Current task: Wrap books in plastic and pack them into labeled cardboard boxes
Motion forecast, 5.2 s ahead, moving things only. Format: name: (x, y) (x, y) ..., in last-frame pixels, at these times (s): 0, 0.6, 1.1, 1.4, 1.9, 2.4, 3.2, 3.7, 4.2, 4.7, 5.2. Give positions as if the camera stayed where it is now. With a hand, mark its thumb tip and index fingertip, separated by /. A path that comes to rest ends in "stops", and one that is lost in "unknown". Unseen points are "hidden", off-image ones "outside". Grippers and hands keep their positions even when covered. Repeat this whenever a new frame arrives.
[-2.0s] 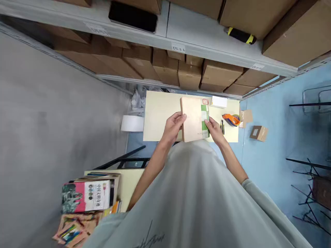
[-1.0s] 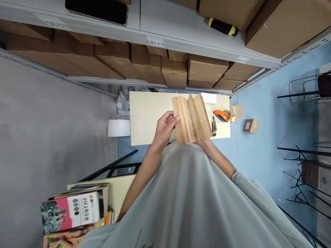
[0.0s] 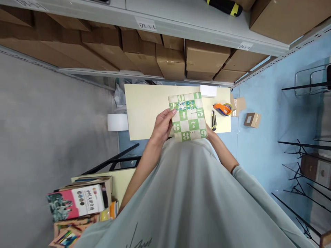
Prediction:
green checkered book: (187, 117) (192, 111) (174, 114) (152, 111) (139, 98) (141, 96) stops
translucent plastic wrap sheet: hidden hidden hidden hidden (111, 119) (113, 118) (126, 126) (146, 124) (164, 120) (168, 120) (163, 124)
left hand: (177, 110)/(176, 114) (183, 115)/(180, 111) (166, 120)/(162, 116) (141, 119)/(142, 113) (131, 104)/(132, 100) (123, 116)/(122, 113) (130, 129)/(132, 129) (156, 123)/(158, 122) (180, 118)/(181, 117) (183, 121)/(185, 120) (143, 126)/(143, 121)

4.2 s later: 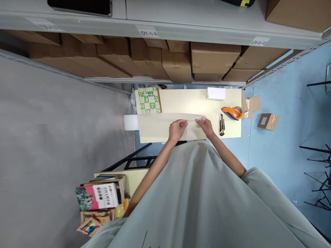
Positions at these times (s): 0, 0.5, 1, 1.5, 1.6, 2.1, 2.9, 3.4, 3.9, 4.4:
translucent plastic wrap sheet: (171, 125) (175, 124) (170, 127) (168, 127) (167, 128) (173, 127) (176, 120) (181, 119) (181, 124) (182, 124)
left hand: (187, 123)/(188, 122) (189, 125)/(192, 124) (152, 130)/(152, 125) (148, 128)/(149, 128) (148, 128)/(149, 129) (153, 130)/(154, 130) (164, 127)/(162, 120) (167, 129)/(167, 120) (168, 132)/(167, 122) (168, 132)/(168, 123)
right hand: (195, 119)/(198, 123) (206, 117)/(208, 120) (197, 122)/(198, 119) (173, 126)/(170, 125) (174, 127)/(170, 126) (183, 127)/(178, 126) (210, 125)/(212, 119) (222, 122)/(220, 120) unknown

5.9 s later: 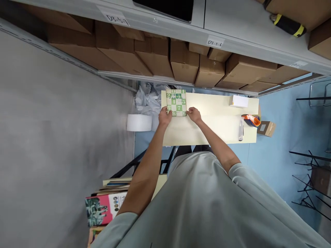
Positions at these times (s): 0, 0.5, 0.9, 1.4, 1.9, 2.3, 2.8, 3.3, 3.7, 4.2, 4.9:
green checkered book: (176, 103) (188, 103) (225, 125) (231, 126) (231, 127) (231, 127) (232, 127) (232, 127) (232, 127) (229, 128) (215, 128)
left hand: (171, 111)/(168, 108) (184, 106)/(181, 108) (222, 131)/(217, 130) (229, 133)/(225, 131) (223, 133)/(223, 132) (223, 133)/(223, 131) (224, 133)/(224, 131) (224, 132)/(225, 131) (224, 132)/(224, 130) (224, 132)/(225, 130) (207, 128)/(205, 129)
right hand: (187, 112)/(187, 111) (194, 110)/(197, 109) (230, 126)/(227, 124) (237, 129)/(235, 126) (238, 129)/(238, 127) (236, 128)/(238, 128) (242, 129)/(238, 128) (241, 126)/(239, 129) (242, 126)/(240, 127) (235, 127)/(236, 128) (222, 129)/(222, 127)

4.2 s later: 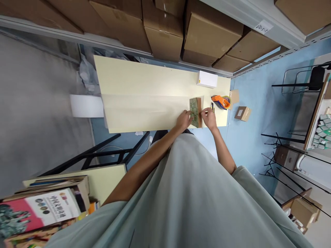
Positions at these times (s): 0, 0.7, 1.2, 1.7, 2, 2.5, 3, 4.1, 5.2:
green checkered book: (195, 112) (181, 113) (180, 112) (172, 113) (160, 114) (154, 114) (156, 114) (163, 111) (181, 113)
translucent plastic wrap sheet: (153, 113) (157, 113) (159, 113) (157, 113) (152, 114) (151, 114) (153, 114) (161, 111) (174, 113)
left hand: (191, 117)/(192, 115) (171, 113)/(170, 114) (168, 114)/(169, 114) (168, 116)/(170, 114) (153, 116)/(157, 114) (145, 118)/(147, 114) (150, 118)/(150, 114) (157, 113)/(158, 112) (173, 117)/(173, 113)
right hand: (201, 112)/(202, 113) (189, 114)/(189, 112) (185, 113)/(189, 112) (171, 117)/(179, 115) (154, 116)/(160, 115) (165, 117)/(169, 114) (162, 117)/(169, 118) (159, 117)/(162, 117) (185, 114)/(192, 115)

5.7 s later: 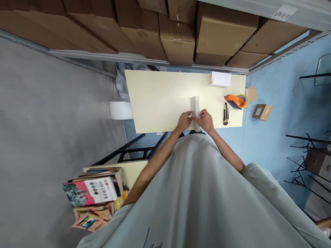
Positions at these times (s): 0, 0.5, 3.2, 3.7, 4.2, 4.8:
green checkered book: (195, 113) (182, 113) stops
translucent plastic wrap sheet: (191, 113) (179, 113) (177, 113) (177, 114) (179, 115) (181, 113)
black and yellow utility knife: (226, 114) (225, 109) (166, 115) (168, 128) (171, 138) (223, 113)
left hand: (192, 117)/(192, 112) (173, 115)/(175, 113) (165, 99)/(165, 105) (165, 100)/(165, 106) unknown
right hand: (194, 116)/(200, 116) (219, 113)/(221, 110) (171, 118)/(171, 115) (173, 132)/(173, 128) (175, 141)/(176, 136) (222, 116)/(224, 113)

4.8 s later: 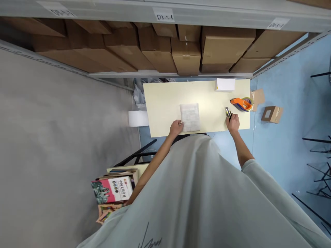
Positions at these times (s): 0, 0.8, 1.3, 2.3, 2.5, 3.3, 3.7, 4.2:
green checkered book: (190, 117) (194, 117) (200, 117) (192, 113) (189, 112) (187, 113) (182, 112) (180, 112)
translucent plastic wrap sheet: (190, 117) (194, 117) (199, 117) (191, 114) (189, 113) (186, 113) (182, 112) (180, 113)
left hand: (183, 123)/(182, 123) (193, 124)/(191, 122) (183, 110)/(193, 114) (182, 113)/(189, 109) (187, 115)/(188, 108) unknown
right hand: (228, 118)/(230, 115) (197, 118)/(201, 117) (202, 120)/(204, 114) (195, 110)/(195, 107) (191, 109)/(194, 108) (192, 109)/(192, 110) (197, 104)/(199, 108) (195, 105)/(199, 100)

